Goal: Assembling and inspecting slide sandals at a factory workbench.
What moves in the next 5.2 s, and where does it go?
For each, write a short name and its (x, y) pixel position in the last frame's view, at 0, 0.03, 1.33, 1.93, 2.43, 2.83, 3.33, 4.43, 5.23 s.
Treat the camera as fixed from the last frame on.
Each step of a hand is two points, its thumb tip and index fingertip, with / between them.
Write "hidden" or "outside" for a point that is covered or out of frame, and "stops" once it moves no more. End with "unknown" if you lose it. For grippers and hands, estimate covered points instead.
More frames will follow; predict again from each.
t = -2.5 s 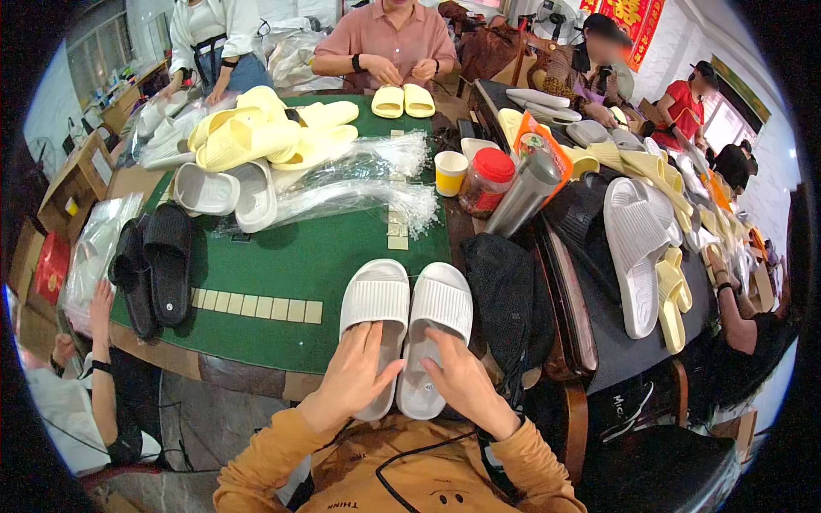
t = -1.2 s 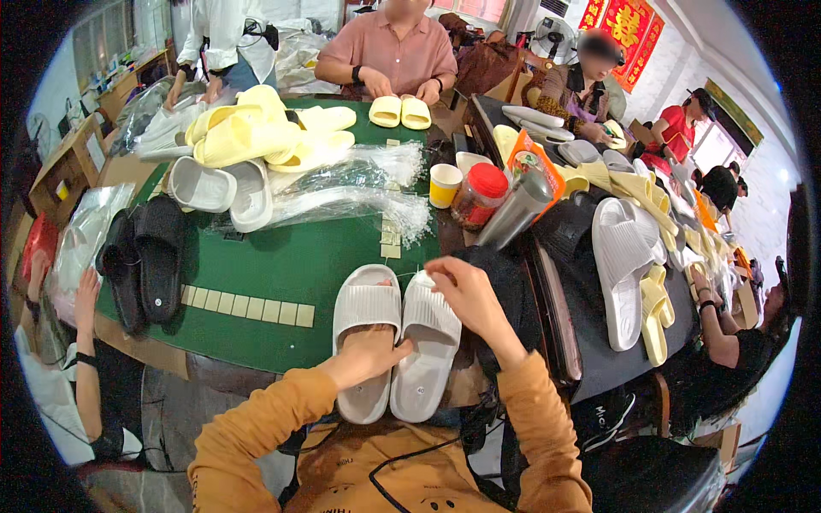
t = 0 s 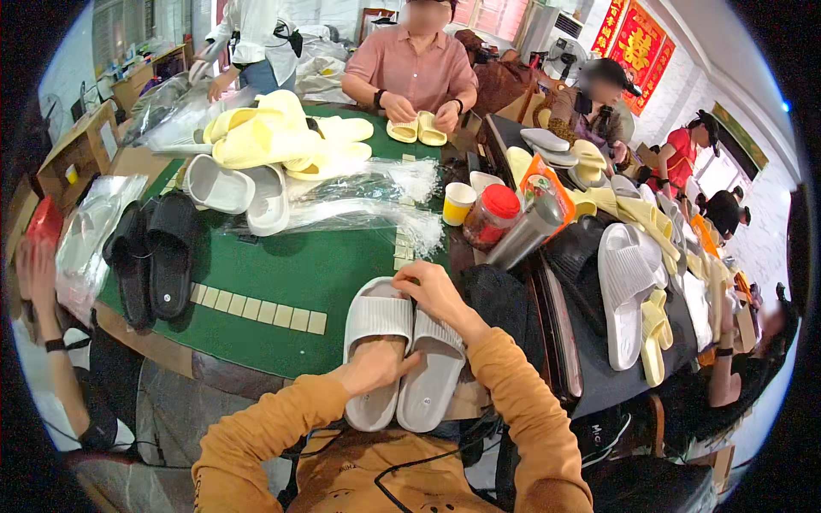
thin clear plastic tag fastener: (395, 282) (395, 282) (412, 287) stops
left hand: (419, 357)/(396, 349) (420, 357)/(396, 349) (417, 295)/(409, 288) (410, 289)/(405, 285) (410, 282)/(405, 279) (415, 284)/(410, 283) (411, 280)/(406, 281) stops
right hand: (399, 284)/(399, 282) (400, 285)/(400, 282) (419, 285)/(418, 287) (419, 293)/(417, 279) (426, 291)/(426, 284) (423, 292)/(423, 285) (424, 292)/(421, 282) (423, 294)/(424, 289) (423, 295)/(424, 290)

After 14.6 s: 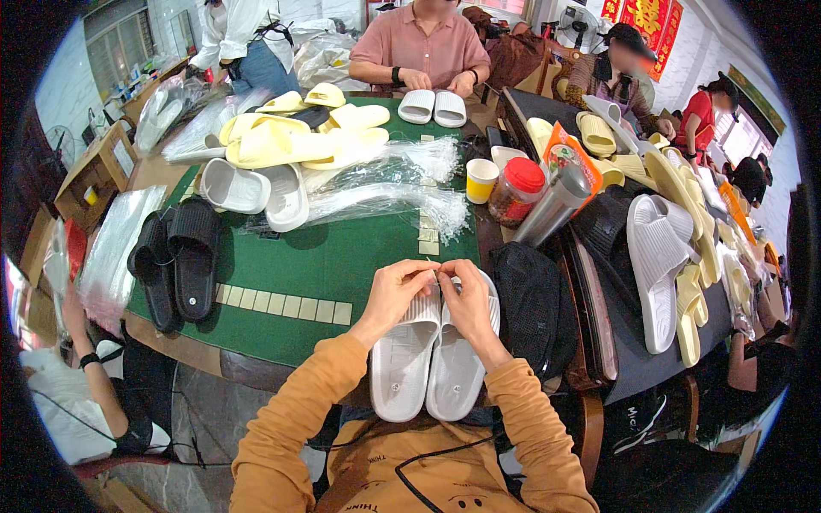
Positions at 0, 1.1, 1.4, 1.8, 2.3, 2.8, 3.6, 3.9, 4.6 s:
left hand: (430, 274)/(436, 268) (428, 273)/(427, 271) (426, 270)/(424, 270) (428, 273)/(426, 272) (426, 271)/(420, 274) (428, 271)/(426, 272) stops

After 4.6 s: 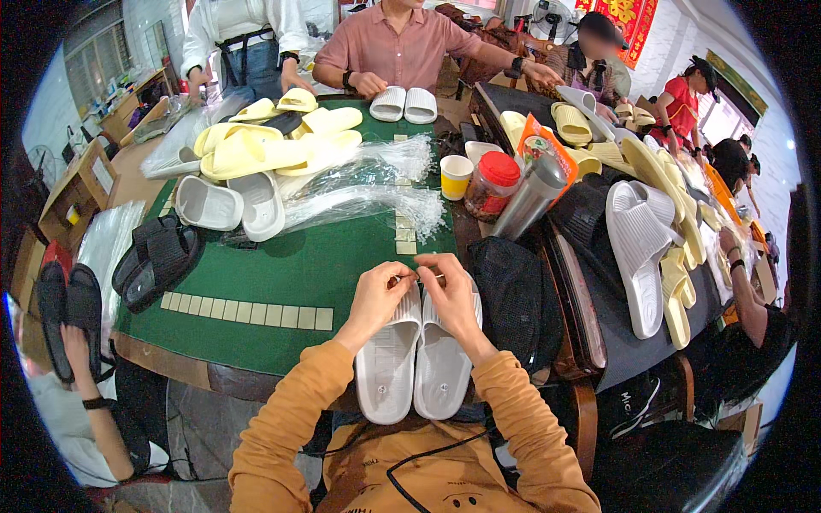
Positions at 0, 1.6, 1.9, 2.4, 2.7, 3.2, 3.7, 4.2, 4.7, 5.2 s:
light grey slide sandal, left foot: (387, 350) (387, 350) (387, 350) (387, 350) (385, 329) (322, 328) (188, 320) (188, 319) (188, 327) (177, 333)
light grey slide sandal, right foot: (444, 350) (444, 350) (444, 350) (444, 350) (449, 338) (389, 336) (236, 305) (236, 303) (233, 301) (224, 291)
white ribbed slide sandal, left foot: (634, 256) (634, 256) (634, 256) (634, 256) (634, 256) (642, 257) (657, 266) (624, 303) (620, 296) (432, 373)
white ribbed slide sandal, right foot: (658, 205) (658, 205) (658, 205) (658, 205) (658, 205) (659, 210) (638, 208) (637, 240) (633, 234) (430, 288)
left hand: (410, 279)/(410, 274) (420, 394)/(420, 357) (424, 392)/(419, 356) (428, 393)/(423, 355) (429, 392)/(425, 354) (363, 390)/(359, 351) (221, 349)/(217, 319) (217, 344)/(212, 322) (261, 359)/(244, 334) (244, 350)/(235, 325)
right hand: (422, 271)/(422, 263) (437, 261)/(429, 262) (495, 259)/(485, 263) (733, 316)/(726, 310) (688, 263)/(689, 255) (660, 255)/(660, 241) (682, 263)/(676, 250) (652, 289)/(650, 274) (650, 279)/(648, 265) (482, 334)/(470, 322)

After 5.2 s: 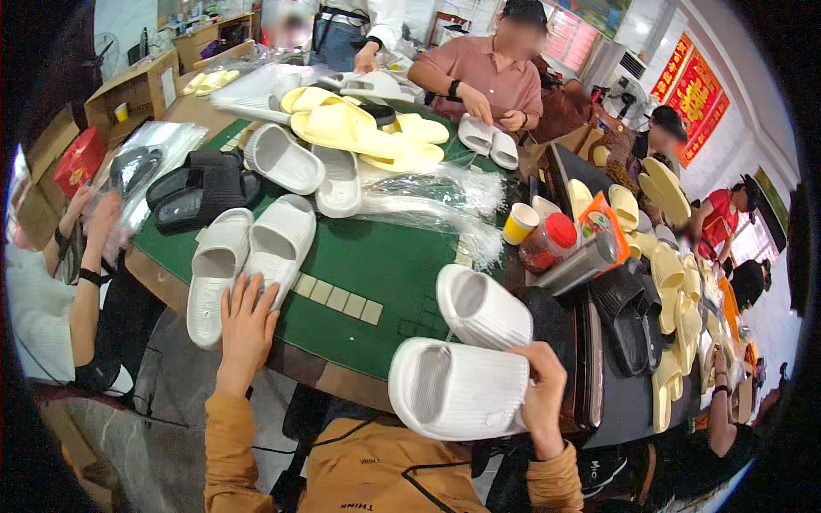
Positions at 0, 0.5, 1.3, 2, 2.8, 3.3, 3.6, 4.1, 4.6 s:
white ribbed slide sandal, left foot: (464, 390) (417, 366) (413, 356) (370, 339) (402, 355) (420, 358) stops
white ribbed slide sandal, right foot: (488, 314) (451, 313) (454, 322) (434, 352) (463, 365) (487, 365) stops
left hand: (273, 314)/(273, 286) (270, 314)/(268, 284) (378, 378)/(401, 352) (341, 364)/(364, 330) (377, 390)/(396, 363) (395, 397)/(409, 375) (417, 421)/(427, 408) (421, 446)/(421, 440) (413, 437)/(409, 434)
right hand: (517, 367)/(513, 354) (498, 347)/(496, 317) (491, 347)/(486, 341) (557, 289)/(552, 269) (471, 360)/(482, 318) (455, 403)/(443, 388) (464, 433)/(448, 434) (498, 390)/(494, 378) (479, 402)/(479, 393)

